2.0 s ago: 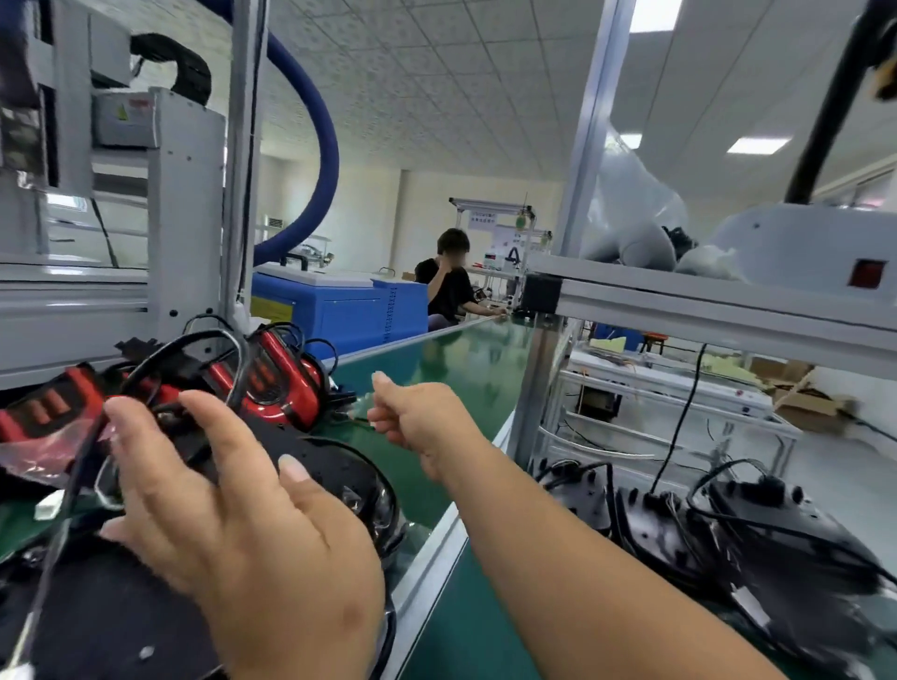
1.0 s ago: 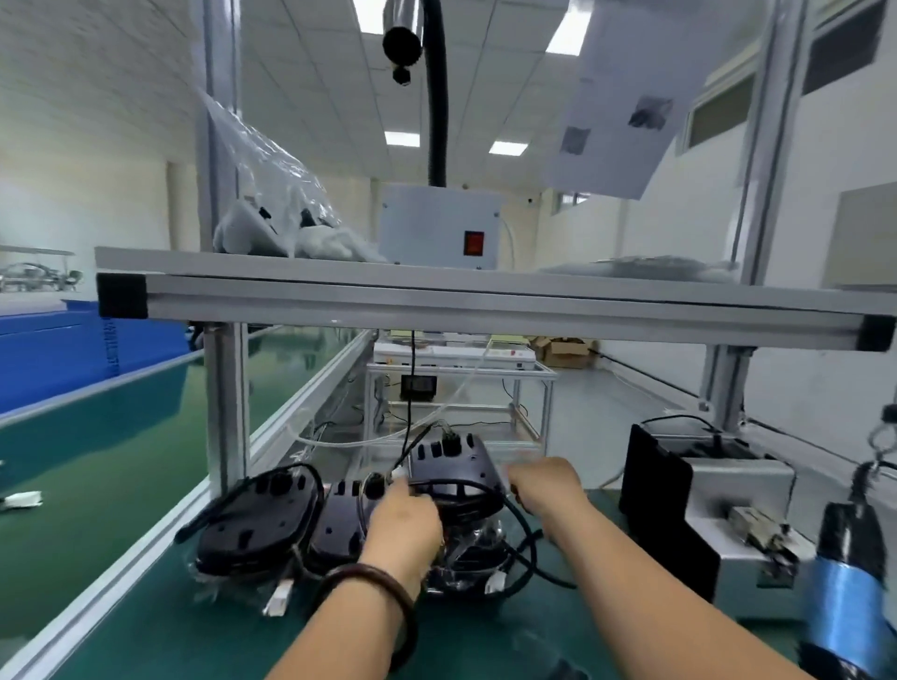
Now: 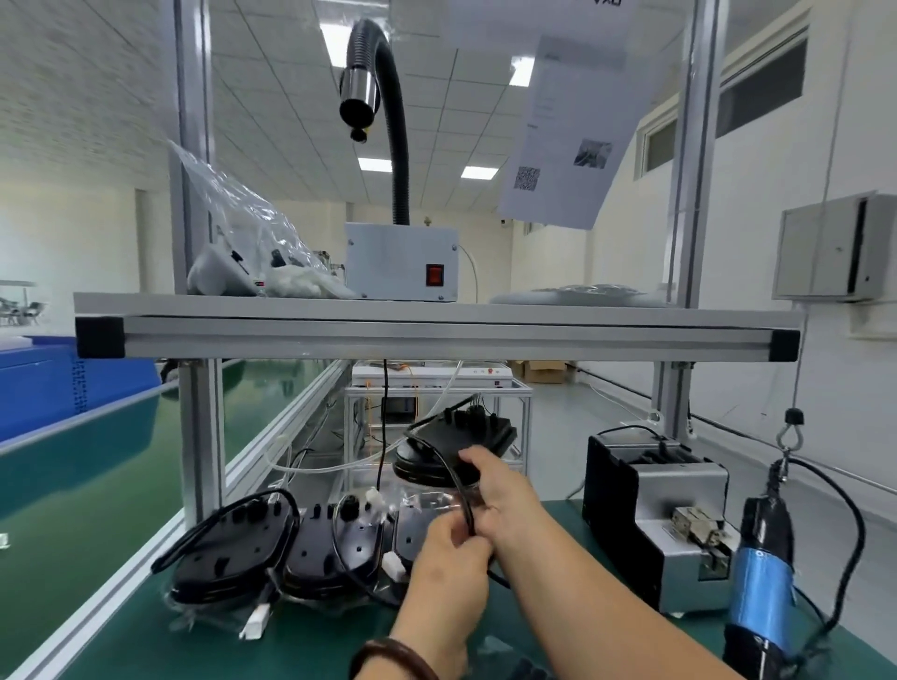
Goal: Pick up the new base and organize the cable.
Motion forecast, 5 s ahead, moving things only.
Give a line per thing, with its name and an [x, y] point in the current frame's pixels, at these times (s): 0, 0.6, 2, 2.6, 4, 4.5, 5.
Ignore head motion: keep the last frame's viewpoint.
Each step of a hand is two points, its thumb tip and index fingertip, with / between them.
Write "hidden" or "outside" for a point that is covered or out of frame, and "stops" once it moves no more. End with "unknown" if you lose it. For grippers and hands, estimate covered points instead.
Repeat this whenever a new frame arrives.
black plastic base with cable: [454, 449] [466, 517] outside outside outside outside outside
left hand: [487, 541]/[488, 514] [247, 421]/[262, 423] [232, 450]/[226, 467] [227, 450]/[243, 482] [304, 493]/[285, 475] [327, 486]/[300, 467] [407, 605]/[403, 628]
right hand: [450, 458]/[453, 471] [513, 527]/[500, 531] outside [463, 615]/[482, 530] [564, 498]/[608, 532] [603, 508]/[648, 550] [644, 486]/[652, 493]

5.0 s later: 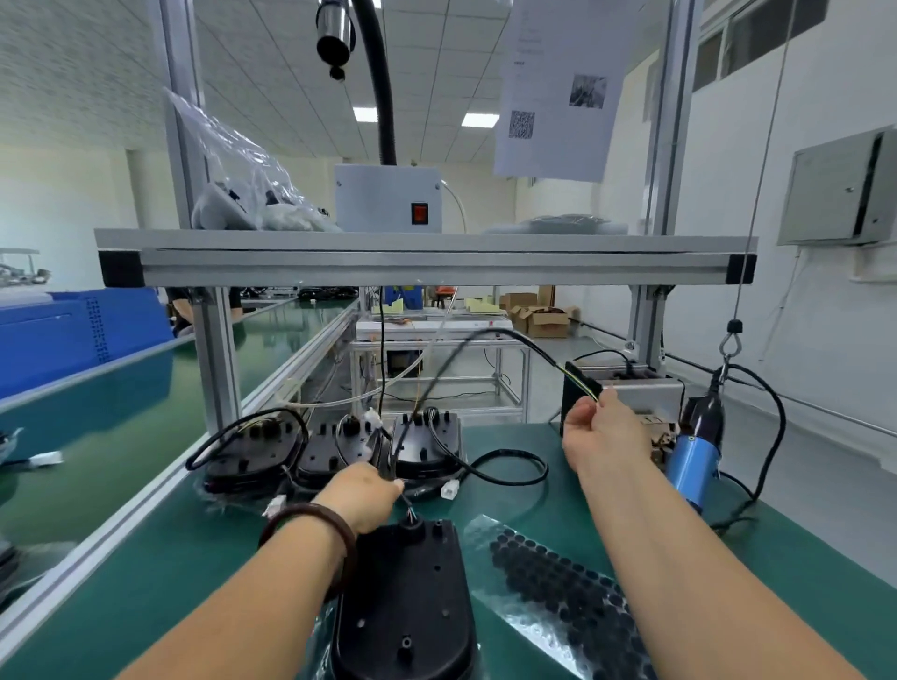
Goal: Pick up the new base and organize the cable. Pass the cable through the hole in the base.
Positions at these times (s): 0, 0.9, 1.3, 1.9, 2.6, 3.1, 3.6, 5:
black plastic base with cable: [404, 600] [406, 613] [411, 623] [421, 636] [386, 630] [386, 630] [425, 641] [415, 650]
left hand: [397, 485]/[394, 500] [430, 491]/[425, 511] [375, 535]/[410, 524] [358, 536]/[391, 499] [353, 569]/[348, 570] [353, 568]/[359, 564] [385, 540]/[386, 541] [356, 519]/[354, 542]
right hand: [600, 389]/[604, 392] [415, 431]/[423, 446] [375, 442]/[378, 471] [351, 537]/[369, 549] [320, 545]/[308, 545] [326, 533]/[327, 534] [377, 515]/[385, 516] [377, 517]/[379, 516]

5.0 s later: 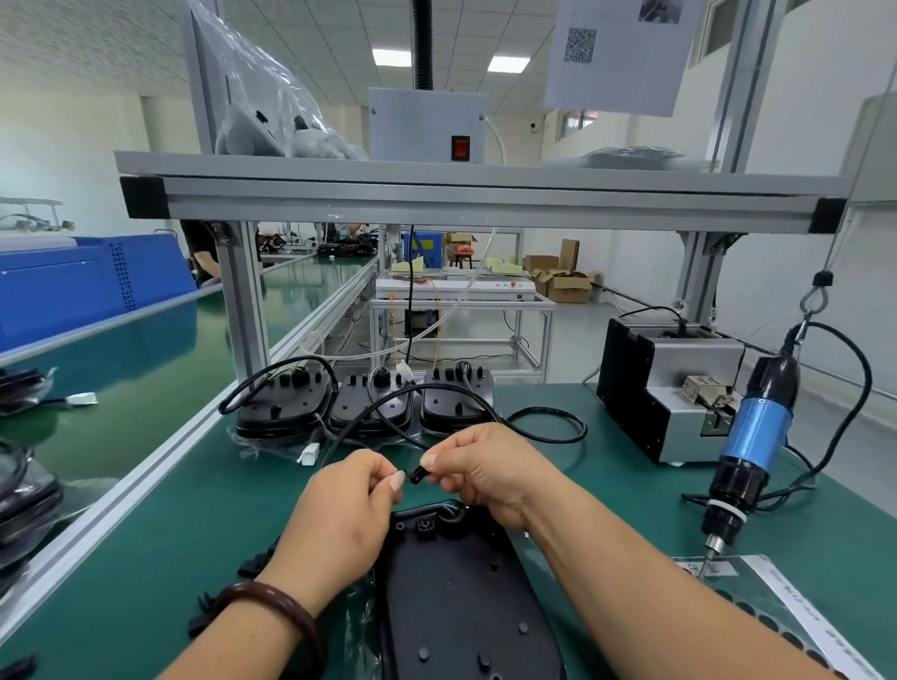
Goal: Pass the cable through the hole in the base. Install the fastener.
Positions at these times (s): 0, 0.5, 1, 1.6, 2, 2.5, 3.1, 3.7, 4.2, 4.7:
small black cable clip: [418, 475] [419, 479] [429, 496] [431, 509] [434, 506] [435, 512] [437, 511] [430, 518] stops
clear sheet of black round pads: hidden hidden hidden hidden hidden hidden hidden [647, 579] [647, 579] [635, 600]
left hand: [396, 468]/[396, 491] [366, 468]/[386, 442] [419, 502]/[430, 492] [420, 499]/[425, 485] [452, 544]/[443, 504] [447, 536]/[434, 494] [447, 516]/[438, 504] [448, 545]/[433, 525] stops
right hand: [418, 468]/[420, 467] [417, 468]/[422, 468] [424, 482]/[427, 486] [421, 495]/[424, 496] [432, 484]/[440, 494] [443, 484]/[448, 490] [448, 494]/[452, 499] [570, 396]/[575, 399] [599, 420]/[610, 431] [537, 533]/[557, 473]

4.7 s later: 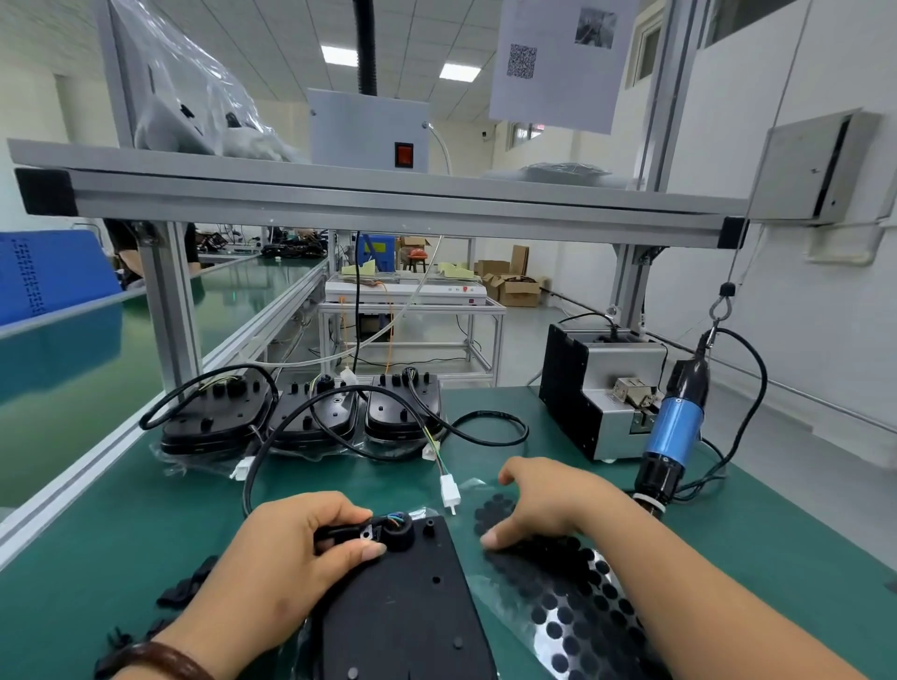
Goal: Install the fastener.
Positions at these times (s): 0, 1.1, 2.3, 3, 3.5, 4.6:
black plastic base with cable: [404, 603] [402, 604] [404, 613] [404, 625] stops
clear sheet of black round pads: [561, 596] [583, 594] [567, 596] [551, 531] stops
left hand: [380, 557]/[373, 542] [382, 557]/[374, 539] [373, 552]/[375, 529] [367, 533]/[367, 516] [360, 525]/[362, 524] [361, 521]/[354, 502]
right hand: [478, 537]/[499, 476] [499, 536]/[498, 534] [471, 501]/[477, 512] [360, 506]/[359, 512] [362, 521]/[362, 521] [365, 509]/[362, 518]

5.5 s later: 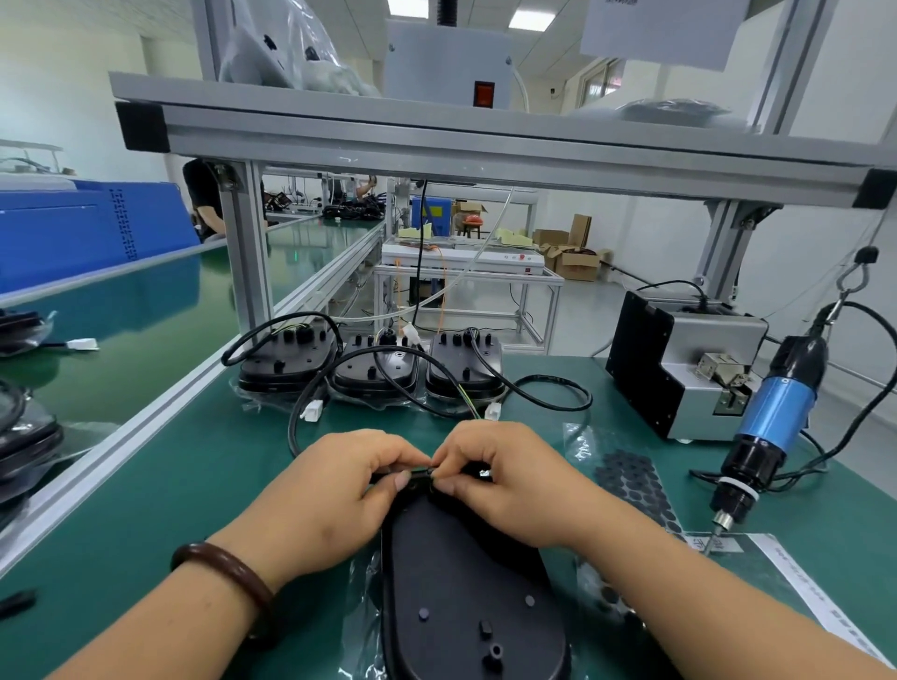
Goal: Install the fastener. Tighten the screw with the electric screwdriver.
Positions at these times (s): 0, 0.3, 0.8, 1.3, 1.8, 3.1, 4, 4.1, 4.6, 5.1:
black plastic base with cable: [472, 586] [472, 589] [474, 592] [473, 599] [475, 599] [466, 571] [470, 563] [471, 565] [477, 572] [479, 577]
small black cable clip: [422, 475] [422, 475] [428, 479] hidden hidden [444, 477] stops
blue and black electric screwdriver: [776, 414] [776, 414] [776, 414] [776, 414] [776, 414] [763, 407] [687, 238] [655, 246] [497, 292] [492, 299]
left hand: [407, 472]/[439, 461] [403, 465]/[437, 457] [424, 483]/[452, 455] [442, 493]/[451, 470] [453, 497]/[452, 479] [455, 497]/[450, 478] [458, 497]/[448, 475] [458, 497]/[448, 473] [462, 494]/[454, 476] [464, 492]/[455, 471]
right hand: [440, 476]/[437, 479] [456, 473]/[431, 469] [463, 483]/[442, 485] [472, 476]/[438, 482] [466, 478]/[441, 490] [713, 384]/[751, 406] [640, 198]/[673, 200] [609, 203]/[634, 218] [454, 251]/[473, 258] [455, 257]/[473, 268]

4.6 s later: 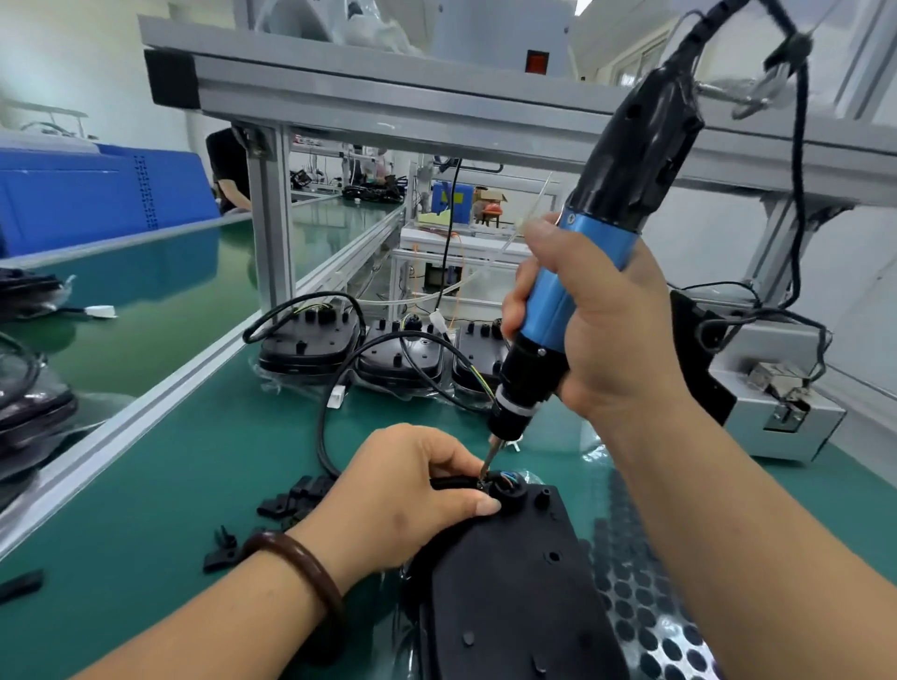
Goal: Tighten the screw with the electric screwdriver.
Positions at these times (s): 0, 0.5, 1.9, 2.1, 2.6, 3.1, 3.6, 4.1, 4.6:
black plastic base with cable: [516, 589] [517, 594] [516, 591] [515, 591] [510, 572] [504, 562] [502, 567] [498, 573] [497, 584]
blue and black electric screwdriver: [575, 280] [545, 303] [490, 300] [503, 298] [524, 282] [529, 280] [529, 280] [528, 289] [527, 291]
left hand: [501, 501]/[492, 481] [503, 499]/[492, 475] [493, 500]/[493, 473] [492, 499]/[487, 474] [489, 499]/[483, 469] [470, 476]/[482, 467] [466, 476]/[484, 480] [493, 525]/[510, 482] [504, 510]/[521, 466]
right hand: [522, 230]/[539, 240] [520, 238]/[540, 252] [441, 265]/[442, 252] [445, 262]/[446, 248] [455, 260]/[454, 245] [452, 267]/[452, 250] [454, 273]/[464, 266] [452, 281]/[447, 256] [452, 284]/[460, 267]

